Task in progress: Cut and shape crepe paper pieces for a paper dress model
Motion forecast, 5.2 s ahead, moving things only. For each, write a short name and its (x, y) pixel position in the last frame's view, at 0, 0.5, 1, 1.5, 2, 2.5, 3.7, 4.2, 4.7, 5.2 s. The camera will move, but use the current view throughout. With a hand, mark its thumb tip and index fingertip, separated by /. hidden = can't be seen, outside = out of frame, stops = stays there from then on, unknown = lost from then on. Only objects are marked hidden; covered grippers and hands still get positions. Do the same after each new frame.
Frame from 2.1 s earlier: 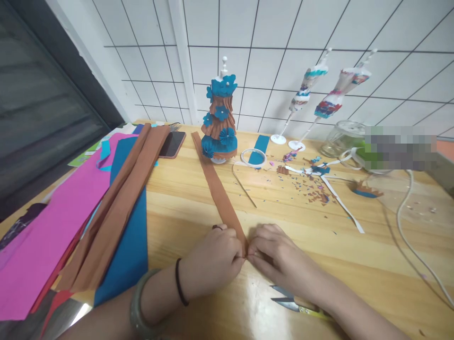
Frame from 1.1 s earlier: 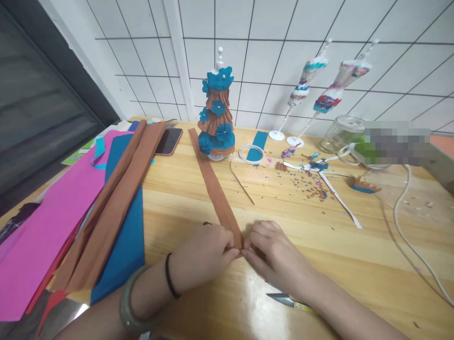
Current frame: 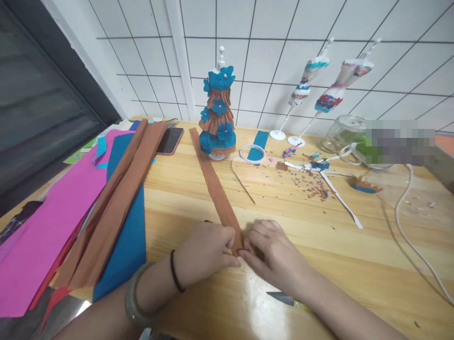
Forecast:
left hand: (239, 262)/(228, 251) (235, 269)/(231, 251) (236, 267)/(231, 251) (235, 266)/(231, 251) (235, 266)/(231, 250) (235, 266)/(231, 250) (229, 253)/(229, 255) (231, 251)/(229, 255) (234, 255)/(229, 256) (230, 255)/(230, 255)
right hand: (243, 251)/(249, 253) (244, 246)/(245, 253) (241, 259)/(238, 264) stops

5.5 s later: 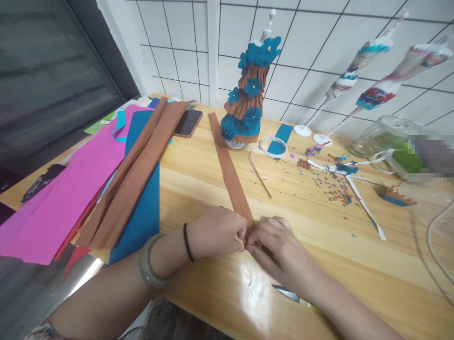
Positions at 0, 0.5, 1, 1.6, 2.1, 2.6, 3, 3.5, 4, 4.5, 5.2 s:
left hand: (242, 245)/(241, 242) (242, 246)/(241, 241) (249, 240)/(239, 240) (250, 241)/(239, 240) (245, 243)/(237, 242) (251, 227)/(246, 230) (255, 235)/(254, 242) (266, 251)/(267, 233) (264, 225)/(265, 230) (267, 222)/(269, 221) (266, 217)/(265, 221)
right hand: (251, 244)/(250, 250) (256, 239)/(254, 245) (257, 239)/(255, 243) (256, 236)/(252, 230) (268, 231)/(257, 228) (264, 247)/(253, 248) (263, 248)/(253, 246) (269, 236)/(259, 236) (269, 232)/(262, 227) (276, 223)/(272, 223) (275, 223)/(272, 218)

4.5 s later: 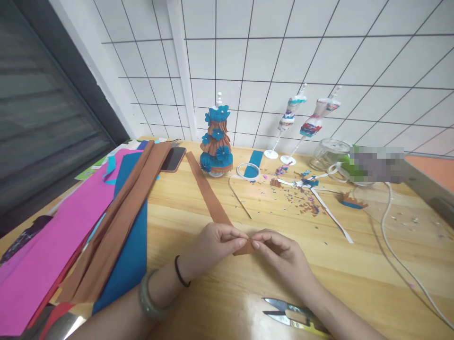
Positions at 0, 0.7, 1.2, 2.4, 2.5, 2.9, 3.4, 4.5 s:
left hand: (246, 243)/(249, 242) (244, 238)/(245, 242) (243, 241)/(247, 234) (236, 241)/(244, 243) (238, 242)/(243, 245) (240, 244)/(244, 242) (242, 245)/(244, 251) (240, 239)/(244, 247)

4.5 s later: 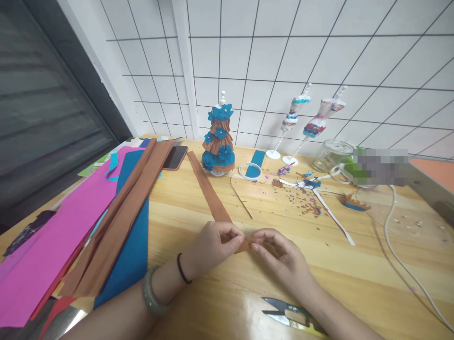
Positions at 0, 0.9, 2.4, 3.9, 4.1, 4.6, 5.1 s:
left hand: (241, 238)/(244, 246) (243, 242)/(248, 239) (244, 244)/(244, 247) (240, 240)/(246, 241) (240, 241)/(246, 242) (239, 241)/(248, 243) (247, 246)/(248, 252)
right hand: (255, 246)/(253, 240) (255, 244)/(247, 240) (251, 246)/(247, 248) (256, 244)/(253, 245) (256, 243)/(253, 244) (255, 244)/(254, 241) (256, 249)/(251, 244)

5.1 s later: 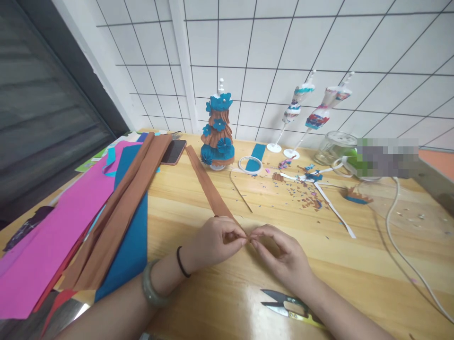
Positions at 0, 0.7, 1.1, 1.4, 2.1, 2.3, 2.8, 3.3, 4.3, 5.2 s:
left hand: (246, 240)/(248, 245) (241, 235)/(242, 243) (240, 234)/(244, 228) (240, 233)/(246, 235) (244, 238)/(244, 238) (243, 238)/(244, 240) (243, 236)/(244, 240) (242, 238)/(246, 242) (243, 236)/(245, 236) (239, 235)/(246, 236)

